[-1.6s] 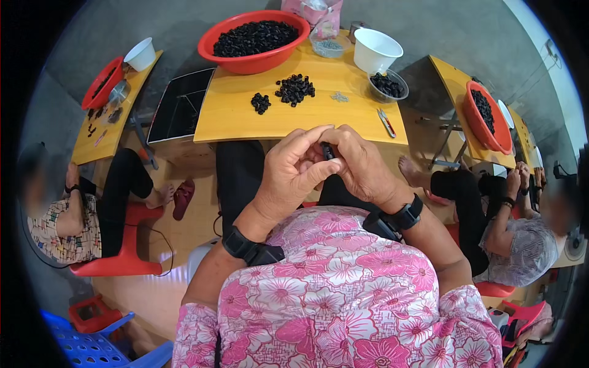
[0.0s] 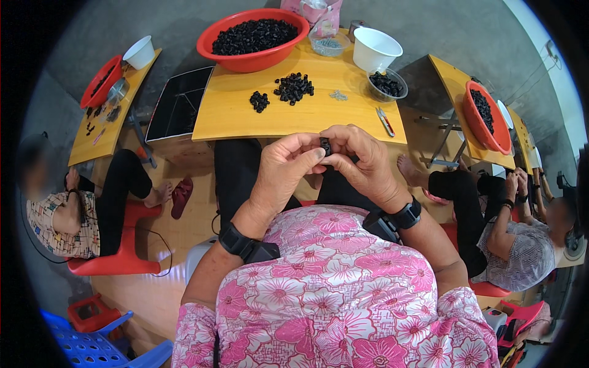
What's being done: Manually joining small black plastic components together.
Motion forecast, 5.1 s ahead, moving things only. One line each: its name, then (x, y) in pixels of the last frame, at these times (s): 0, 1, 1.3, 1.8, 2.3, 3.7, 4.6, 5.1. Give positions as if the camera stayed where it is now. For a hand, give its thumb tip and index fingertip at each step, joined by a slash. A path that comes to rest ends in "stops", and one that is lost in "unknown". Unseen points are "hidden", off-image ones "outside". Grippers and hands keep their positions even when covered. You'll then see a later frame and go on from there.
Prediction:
left hand: (317, 151)/(323, 140) (323, 159)/(326, 150) (323, 157)/(324, 152) (321, 156)/(323, 151) (317, 148)/(319, 147) (331, 164)/(324, 124) (339, 171)/(324, 125) (337, 167)/(324, 125)
right hand: (323, 162)/(324, 135) (334, 144)/(333, 143) (331, 145)/(332, 145) (329, 149)/(325, 141) (319, 163)/(320, 135) (324, 159)/(321, 133) stops

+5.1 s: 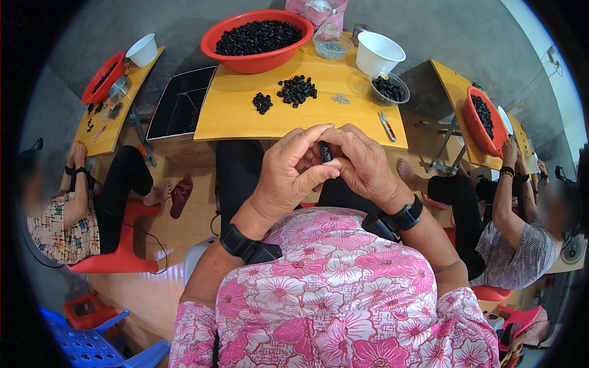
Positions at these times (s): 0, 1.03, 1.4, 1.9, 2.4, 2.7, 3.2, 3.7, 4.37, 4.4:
left hand: (342, 172)/(330, 129) (321, 156)/(322, 156) (323, 159)/(321, 154) (325, 160)/(325, 154) (326, 164)/(327, 158) (326, 161)/(328, 156) (325, 158)/(328, 151) (320, 154)/(322, 152) (325, 165)/(325, 138) (327, 168)/(327, 134)
right hand: (329, 164)/(322, 136) (326, 165)/(325, 137) (332, 149)/(329, 143) (333, 149)/(333, 150) (333, 151)/(327, 147) (333, 150)/(328, 146) (333, 144)/(330, 141) (329, 152)/(328, 139) (328, 161)/(325, 137) (329, 162)/(326, 137)

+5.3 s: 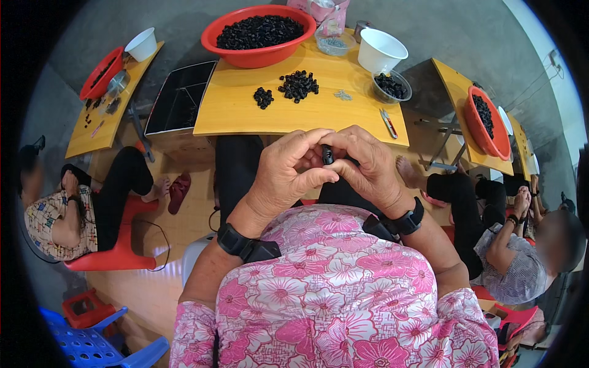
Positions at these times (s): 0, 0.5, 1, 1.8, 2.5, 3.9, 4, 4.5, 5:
small black plastic assembly: (328, 155) (329, 149) (328, 147) (325, 148) (323, 145) (324, 151) (324, 150) (326, 149) (331, 143)
left hand: (340, 177)/(329, 134) (325, 159)/(327, 148) (322, 157)/(323, 150) (318, 155)/(319, 150) (320, 155)/(323, 150) (334, 172)/(328, 135) (335, 172)/(328, 135) (340, 173)/(328, 130) (341, 162)/(333, 128)
right hand: (331, 167)/(324, 140) (331, 161)/(327, 138) (335, 147)/(330, 139) (334, 146)/(330, 143) (329, 144)/(324, 142) (325, 163)/(322, 139) (326, 163)/(322, 139) (326, 161)/(323, 137) (328, 151)/(327, 132)

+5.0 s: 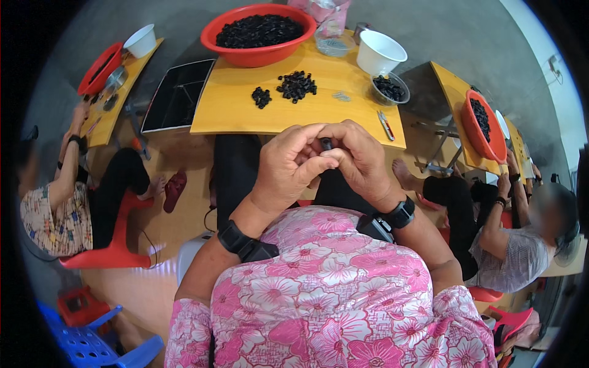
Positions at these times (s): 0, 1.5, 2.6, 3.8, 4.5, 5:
left hand: (336, 164)/(329, 130) (293, 130)/(295, 128) (294, 129)/(295, 126) (301, 125)/(300, 122) stops
right hand: (323, 153)/(322, 134) (313, 100)/(314, 91) (313, 104)/(310, 97) (345, 109)/(345, 109) (341, 107)/(342, 107) (337, 106)/(339, 107)

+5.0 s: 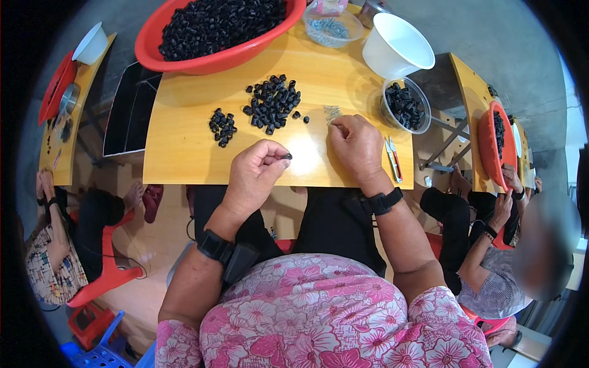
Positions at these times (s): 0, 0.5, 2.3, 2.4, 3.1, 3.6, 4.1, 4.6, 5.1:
small black plastic housing: (306, 120) (306, 120) (306, 120) (306, 120) (306, 120) (306, 120) (306, 120) (305, 122) (303, 136)
right hand: (335, 127)/(338, 127) (335, 126)/(338, 126) (303, 155)/(298, 150) (303, 154)/(298, 150) (301, 154)/(290, 148) (298, 151)/(288, 146) (312, 150)/(304, 139) (309, 126)/(311, 122) (310, 150)/(304, 143)

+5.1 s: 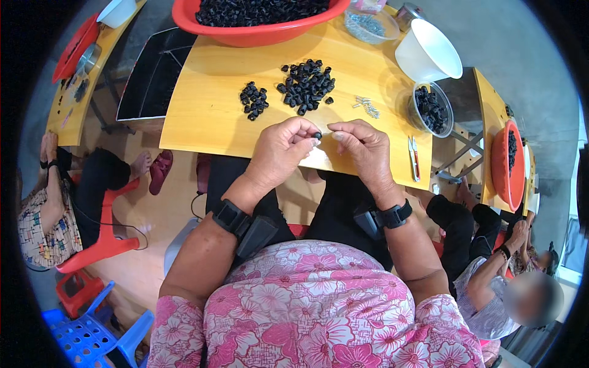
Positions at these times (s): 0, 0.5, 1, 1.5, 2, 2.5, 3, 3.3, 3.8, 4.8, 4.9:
small black plastic housing: (333, 121) (329, 135) (326, 136) (323, 138) (322, 135) (320, 134) (317, 130) stops
left hand: (314, 142)/(315, 137) (314, 143)/(316, 136) (315, 144)/(317, 137) (313, 144)/(316, 138) (315, 140)/(316, 135) (314, 139)/(314, 137) (313, 135)/(313, 134) stops
right hand: (338, 136)/(332, 129) (334, 140)/(328, 130) (331, 140)/(326, 133) (328, 144)/(323, 133) (330, 139)/(322, 128) (329, 138)/(321, 127) (314, 144)/(317, 122) stops

